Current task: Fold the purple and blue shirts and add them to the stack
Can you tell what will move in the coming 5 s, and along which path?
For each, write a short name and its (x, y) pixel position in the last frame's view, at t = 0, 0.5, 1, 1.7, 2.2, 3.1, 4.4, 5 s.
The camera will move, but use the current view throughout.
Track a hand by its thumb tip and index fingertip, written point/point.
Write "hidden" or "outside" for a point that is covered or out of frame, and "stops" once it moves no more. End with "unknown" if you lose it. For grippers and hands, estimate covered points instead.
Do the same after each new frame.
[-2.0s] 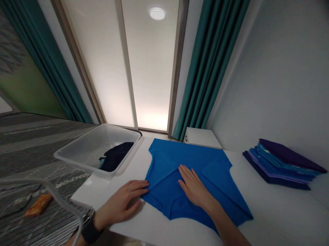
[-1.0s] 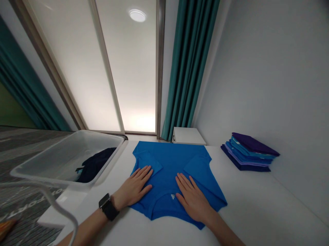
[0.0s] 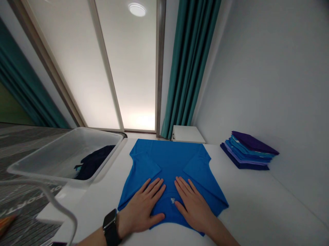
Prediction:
blue T-shirt: (171, 176) (171, 177) (170, 177) (170, 181) (170, 186) (171, 182) stops
left hand: (165, 218)/(169, 187) (163, 175)/(167, 162) (165, 160)/(165, 151) (165, 165)/(163, 155) (164, 170)/(163, 159) (153, 150)/(153, 143) (154, 148)/(153, 142) (155, 153)/(154, 146)
right hand: (175, 202)/(173, 182) (174, 173)/(173, 162) (173, 158)/(176, 151) (173, 164)/(176, 154) unknown

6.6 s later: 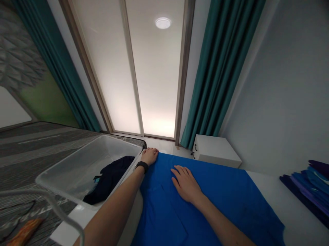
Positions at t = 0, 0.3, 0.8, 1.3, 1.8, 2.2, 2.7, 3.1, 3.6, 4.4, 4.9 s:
left hand: (157, 152)/(158, 153) (157, 150)/(158, 152) (162, 176)/(162, 179) (157, 150)/(156, 152) (164, 156)/(165, 156) (166, 168)/(169, 169) (171, 164)/(173, 165) (173, 166)/(173, 168) stops
right hand: (172, 177)/(170, 170) (173, 177)/(170, 170) (176, 176)/(171, 172) (177, 177)/(172, 173) (177, 175)/(173, 173) (181, 173)/(177, 174) (180, 174)/(177, 174) (202, 166)/(199, 166) (244, 167)/(240, 166) (234, 186)/(232, 189) (233, 164)/(231, 165)

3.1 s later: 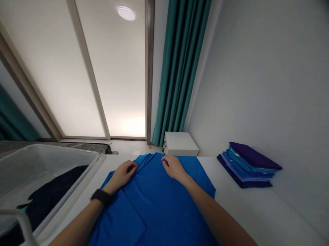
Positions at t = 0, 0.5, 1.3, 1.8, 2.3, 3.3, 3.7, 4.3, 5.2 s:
blue T-shirt: (158, 204) (160, 200) (160, 202) (160, 201) (160, 203) (160, 205) (161, 205) (162, 205) (162, 195)
left hand: (137, 168)/(138, 169) (138, 167)/(138, 168) (138, 168)/(138, 169) (138, 167)/(138, 169) (138, 167)/(138, 169) (138, 167)/(138, 169) (131, 172)/(128, 169) (123, 160)/(122, 160) (120, 130)/(118, 129)
right hand: (164, 162)/(162, 162) (197, 155)/(195, 155) (188, 172)/(187, 175) (190, 155)/(189, 156) (186, 155)/(184, 156) (182, 171)/(179, 165) (191, 173)/(189, 174) (191, 157)/(190, 156) (200, 134)/(201, 132)

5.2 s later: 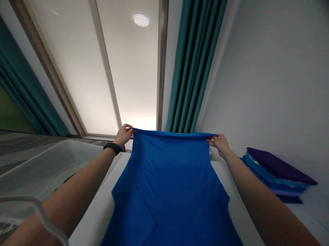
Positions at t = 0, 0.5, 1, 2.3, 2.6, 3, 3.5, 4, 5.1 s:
blue T-shirt: (172, 195) (173, 210) (172, 208) (171, 206) (171, 207) (171, 206) (169, 201) (171, 200) (174, 198)
left hand: (134, 130)/(133, 129) (125, 150)/(126, 152) (129, 159)/(129, 159) (127, 164)/(127, 165) (128, 164)/(127, 165) (124, 161)/(128, 165) (122, 161)/(128, 164) (126, 162)/(128, 160) (135, 149)/(133, 149)
right hand: (212, 137)/(214, 135) (215, 162)/(214, 160) (213, 165)/(209, 164) (214, 173)/(211, 172) (212, 171)/(211, 170) (163, 174)/(160, 175) (131, 169)/(132, 168) (145, 150)/(144, 150) (129, 170)/(127, 170)

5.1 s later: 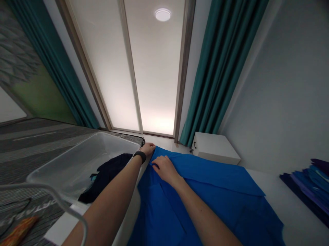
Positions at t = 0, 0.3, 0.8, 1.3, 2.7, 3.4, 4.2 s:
blue T-shirt: (200, 205) (200, 206) (201, 206) (201, 206) (197, 208) (196, 210) (194, 206)
right hand: (153, 166)/(151, 166) (153, 169)/(148, 169) (154, 172)/(147, 172) (155, 170)/(147, 170) (169, 173)/(164, 166) (200, 174)/(195, 167) (240, 164)/(238, 167)

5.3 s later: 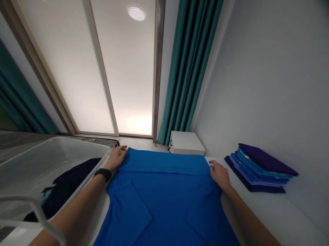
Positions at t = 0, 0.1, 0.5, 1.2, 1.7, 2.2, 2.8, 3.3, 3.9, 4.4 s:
blue T-shirt: (166, 200) (167, 200) (168, 203) (167, 203) (167, 203) (168, 203) (167, 204) (165, 203) (163, 197) (162, 194)
left hand: (126, 151)/(127, 148) (125, 154)/(127, 150) (121, 165)/(123, 163) (119, 164)/(120, 164) (120, 166)/(120, 167) (119, 167)/(120, 168) (128, 170)/(129, 171) (184, 183)/(188, 178) (213, 185)/(213, 175) (212, 185)/(212, 175)
right hand: (212, 166)/(209, 163) (213, 167)/(209, 164) (210, 168)/(208, 165) (212, 169)/(209, 165) (211, 172)/(208, 168) (212, 172)/(208, 169) (211, 171)/(208, 169) (212, 170)/(208, 168) (216, 167)/(210, 165) (204, 155)/(202, 158)

